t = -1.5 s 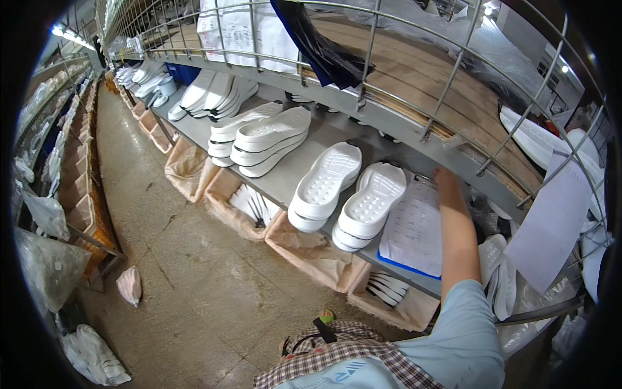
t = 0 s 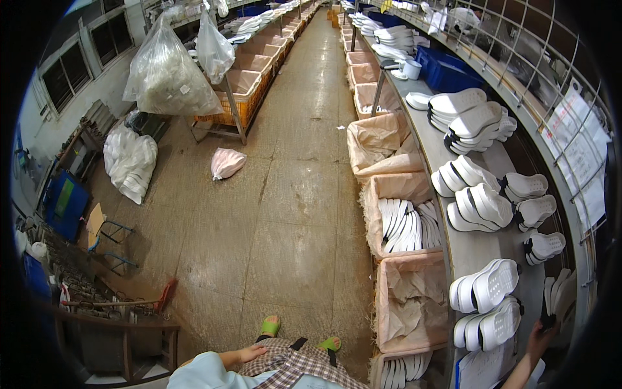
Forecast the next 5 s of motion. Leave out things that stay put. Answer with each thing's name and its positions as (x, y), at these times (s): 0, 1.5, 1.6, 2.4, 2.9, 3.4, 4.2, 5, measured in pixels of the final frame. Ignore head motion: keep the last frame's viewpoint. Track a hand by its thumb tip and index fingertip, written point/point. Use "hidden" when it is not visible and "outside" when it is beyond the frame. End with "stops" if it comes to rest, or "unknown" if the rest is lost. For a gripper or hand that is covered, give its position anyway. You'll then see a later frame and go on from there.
stack of white and black shoe soles: (558, 298) (274, 291) (274, 296) (272, 285) (260, 275) (260, 271) (267, 263) (251, 282)
left hand: (268, 348)/(264, 347) (260, 280)/(280, 285) (265, 288)/(282, 290) (254, 278)/(277, 285) (236, 270)/(263, 279) (231, 271)/(260, 278) (240, 277)/(252, 265) (233, 278)/(255, 270)
right hand: (548, 325)/(548, 318) (260, 289)/(255, 278) (263, 289)/(258, 281) (260, 306)/(271, 270) (226, 333)/(264, 282) (240, 336)/(268, 286) (230, 317)/(272, 285) (274, 307)/(279, 291)

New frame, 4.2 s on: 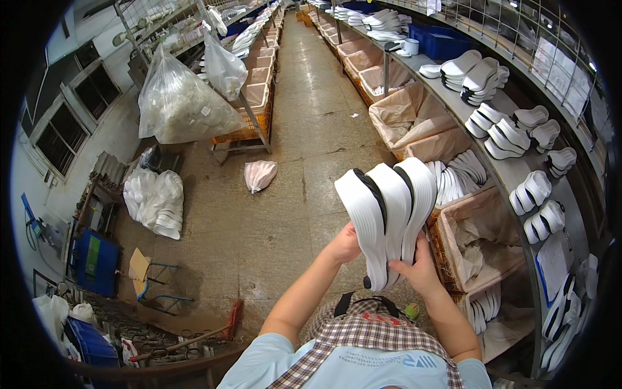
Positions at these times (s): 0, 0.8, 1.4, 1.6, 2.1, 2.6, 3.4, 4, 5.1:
stack of white and black shoe soles: (387, 216) (378, 239) (396, 255) (401, 261) (415, 255) (421, 241) (432, 226) (402, 234) (412, 245)
left hand: (374, 233)/(380, 218) (379, 228)/(389, 219) (387, 242)/(390, 241) (397, 251)/(395, 252) (410, 245)/(406, 248) (420, 236)/(409, 223) (383, 221)/(399, 220) (392, 218)/(391, 209) (410, 220)/(416, 215)
right hand: (388, 264)/(407, 224) (413, 244)/(418, 223) (428, 265)/(415, 248) (434, 272)/(421, 256) (448, 265)/(434, 250) (447, 267)/(440, 244) (476, 243)/(451, 224) (436, 251)/(417, 232) (440, 263)/(426, 238)

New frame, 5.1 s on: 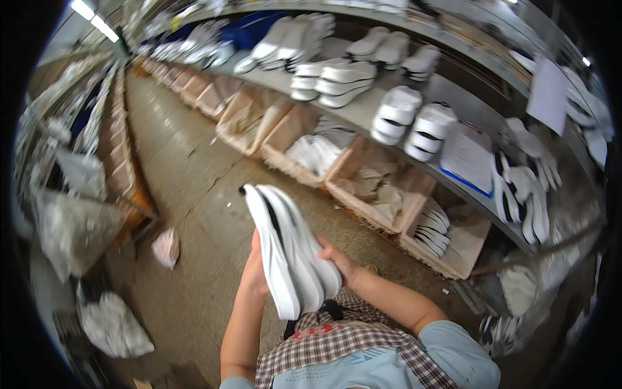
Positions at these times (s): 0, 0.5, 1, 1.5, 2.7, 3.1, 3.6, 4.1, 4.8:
stack of white and black shoe soles: (290, 251) (379, 217) (474, 166) (468, 165) hidden hidden hidden hidden hidden
left hand: (266, 235)/(274, 222) (384, 223)/(372, 182) (467, 167)/(467, 158) (331, 232)/(328, 230) (164, 201)/(162, 206) (142, 148)/(142, 152) (137, 151)/(137, 154) (127, 119)/(127, 121) (123, 120)/(123, 123)
right hand: (321, 255)/(300, 235) (401, 232)/(403, 201) (494, 169)/(478, 162) (475, 169)/(475, 162) (187, 122)/(188, 122) (200, 117)/(204, 117) (164, 102)/(166, 103) (162, 96)/(164, 96) (144, 86)/(146, 86)

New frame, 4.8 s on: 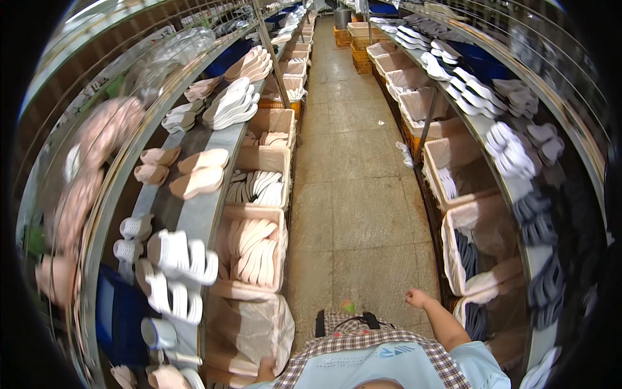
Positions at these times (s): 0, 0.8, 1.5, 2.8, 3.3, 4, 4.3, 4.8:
left hand: (276, 355)/(273, 356) (295, 174)/(290, 180) (311, 74)/(310, 76) (309, 52)/(308, 54) (316, 24)/(316, 26) (310, 27)/(310, 28) (315, 20)/(315, 21) (311, 26)/(311, 27)
right hand: (406, 300)/(408, 295) (389, 127)/(392, 130) (366, 80)/(368, 83) (329, 22)/(328, 23) (327, 17)/(327, 18) (318, 12)/(317, 12) (320, 9)/(320, 10) (323, 9)/(322, 9)

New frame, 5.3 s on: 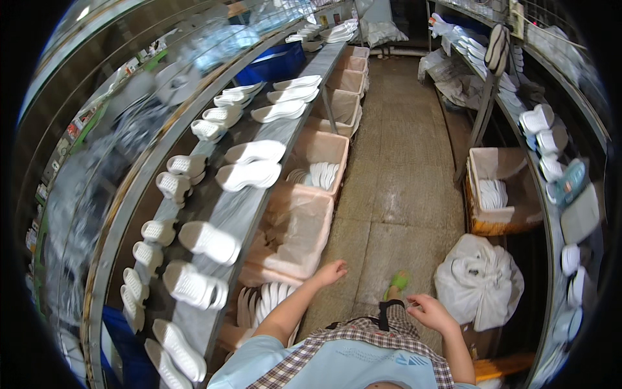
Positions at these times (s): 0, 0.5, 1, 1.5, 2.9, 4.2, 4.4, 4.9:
stack of white and light blue shoe soles: (312, 45) (312, 45) (312, 45) (312, 45) hidden (361, 27) (363, 31) (364, 35)
left hand: (345, 272)/(343, 264) (359, 200)/(355, 198) (365, 78)/(361, 74) (334, 52)/(326, 52) (311, 45)/(308, 47) (360, 28)/(361, 30) (362, 32)/(364, 33) (361, 38)/(365, 39)
right hand: (410, 311)/(410, 299) (420, 159)/(415, 156) (419, 91)/(418, 92) (399, 64)/(396, 65) (381, 54)/(379, 56) (370, 26)/(363, 30) (372, 29)/(364, 35) (369, 32)/(364, 38)

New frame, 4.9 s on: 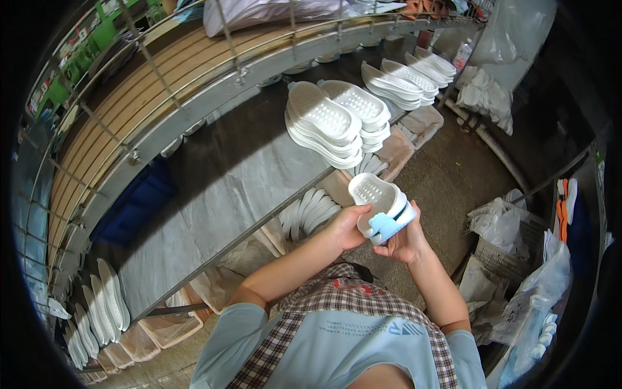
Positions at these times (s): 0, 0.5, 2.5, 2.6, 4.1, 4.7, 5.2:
stack of white and light blue shoe soles: (381, 207) (382, 209) (386, 200) (385, 200) (368, 218) (387, 210) (409, 239)
left hand: (369, 202)/(383, 205) (370, 202)/(385, 204) (380, 205)/(381, 179) (379, 207)/(377, 176) (326, 190)/(358, 184) (382, 217)/(367, 177) (403, 231)/(402, 218)
right hand: (413, 200)/(378, 209) (414, 199)/(377, 209) (414, 243)/(419, 199) (408, 248)/(420, 198) unknown

